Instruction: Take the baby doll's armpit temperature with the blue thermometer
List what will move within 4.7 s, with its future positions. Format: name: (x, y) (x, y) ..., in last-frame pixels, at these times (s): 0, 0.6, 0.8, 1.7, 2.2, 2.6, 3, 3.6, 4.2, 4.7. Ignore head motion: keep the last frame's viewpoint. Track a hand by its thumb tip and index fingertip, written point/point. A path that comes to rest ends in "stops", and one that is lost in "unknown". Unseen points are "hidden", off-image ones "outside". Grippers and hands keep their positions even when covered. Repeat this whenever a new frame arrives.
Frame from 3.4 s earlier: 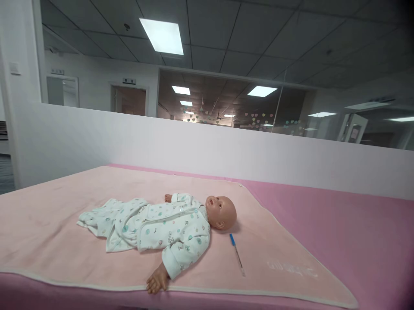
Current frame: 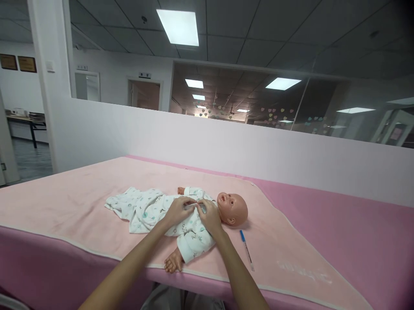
left hand: (193, 207)/(198, 204) (191, 207)/(194, 193) (191, 206)/(194, 198) (193, 210)/(195, 203) (176, 209)/(179, 208) (180, 210)/(181, 209) (177, 209)/(179, 208) stops

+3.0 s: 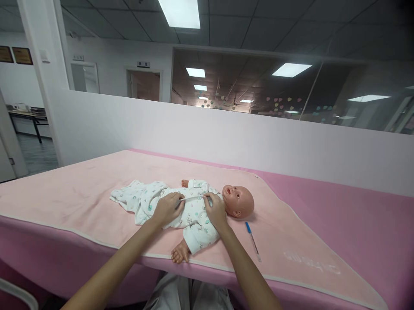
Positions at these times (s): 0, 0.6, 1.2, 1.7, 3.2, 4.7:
blue-capped thermometer: (254, 241) (254, 241) (254, 241) (254, 241) (254, 241) (204, 188)
left hand: (183, 201)/(184, 200) (179, 201)/(184, 201) (180, 201)/(185, 201) (180, 199)/(184, 202) (182, 195)/(183, 196) (187, 183)/(186, 185)
right hand: (207, 197)/(203, 198) (204, 195)/(204, 192) (208, 197)/(204, 198) (207, 197)/(204, 198) (208, 197)/(204, 198) (218, 188)/(216, 189)

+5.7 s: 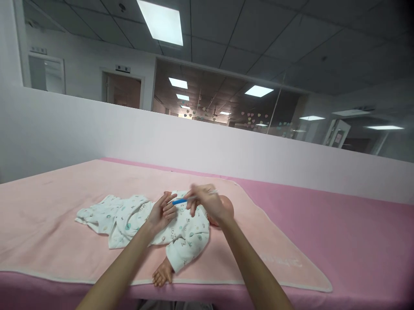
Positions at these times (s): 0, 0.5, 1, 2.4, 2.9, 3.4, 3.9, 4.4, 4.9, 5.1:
blue-capped thermometer: (188, 199) (223, 243) (233, 248) stops
left hand: (169, 193)/(171, 199) (184, 197)/(186, 199) (196, 211)/(202, 212) (192, 210)/(198, 208) (196, 209)/(199, 207) (180, 207)/(183, 210) stops
right hand: (189, 188)/(185, 205) (216, 236)/(211, 242) (230, 253)/(228, 240) (197, 211)/(192, 202) (201, 210)/(197, 203) (190, 211)/(185, 211) stops

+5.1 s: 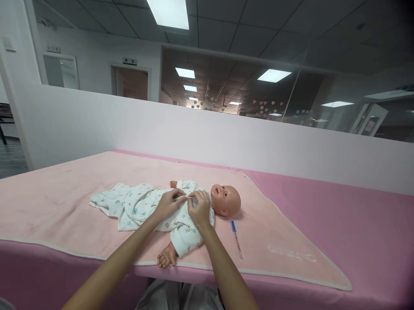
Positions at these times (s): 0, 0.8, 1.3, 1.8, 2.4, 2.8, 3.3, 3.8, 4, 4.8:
blue-capped thermometer: (237, 239) (237, 239) (237, 239) (237, 239) (237, 239) (237, 239) (237, 239) (238, 242) (245, 244) hidden
left hand: (187, 197)/(187, 198) (171, 202)/(174, 202) (171, 201)/(170, 204) (170, 204)/(170, 201) (170, 204)/(171, 202) (170, 202)/(170, 203) (172, 181)/(175, 186) (200, 203)/(201, 198) (193, 185)/(190, 193) (193, 178)/(194, 189)
right hand: (192, 199)/(189, 199) (195, 198)/(192, 199) (195, 198)/(191, 199) (195, 199)/(191, 199) (195, 199)/(191, 199) (195, 199)/(191, 199) (216, 213)/(210, 206) (242, 252)/(240, 253) (254, 247)/(251, 246) (201, 189)/(199, 186)

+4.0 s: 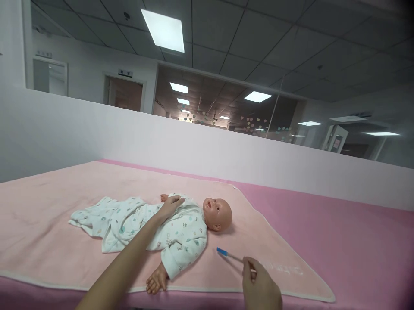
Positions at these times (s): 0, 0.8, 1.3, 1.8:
right hand: (245, 262)/(243, 262) (193, 202)/(191, 199) (192, 202)/(189, 202) (196, 210)/(190, 210)

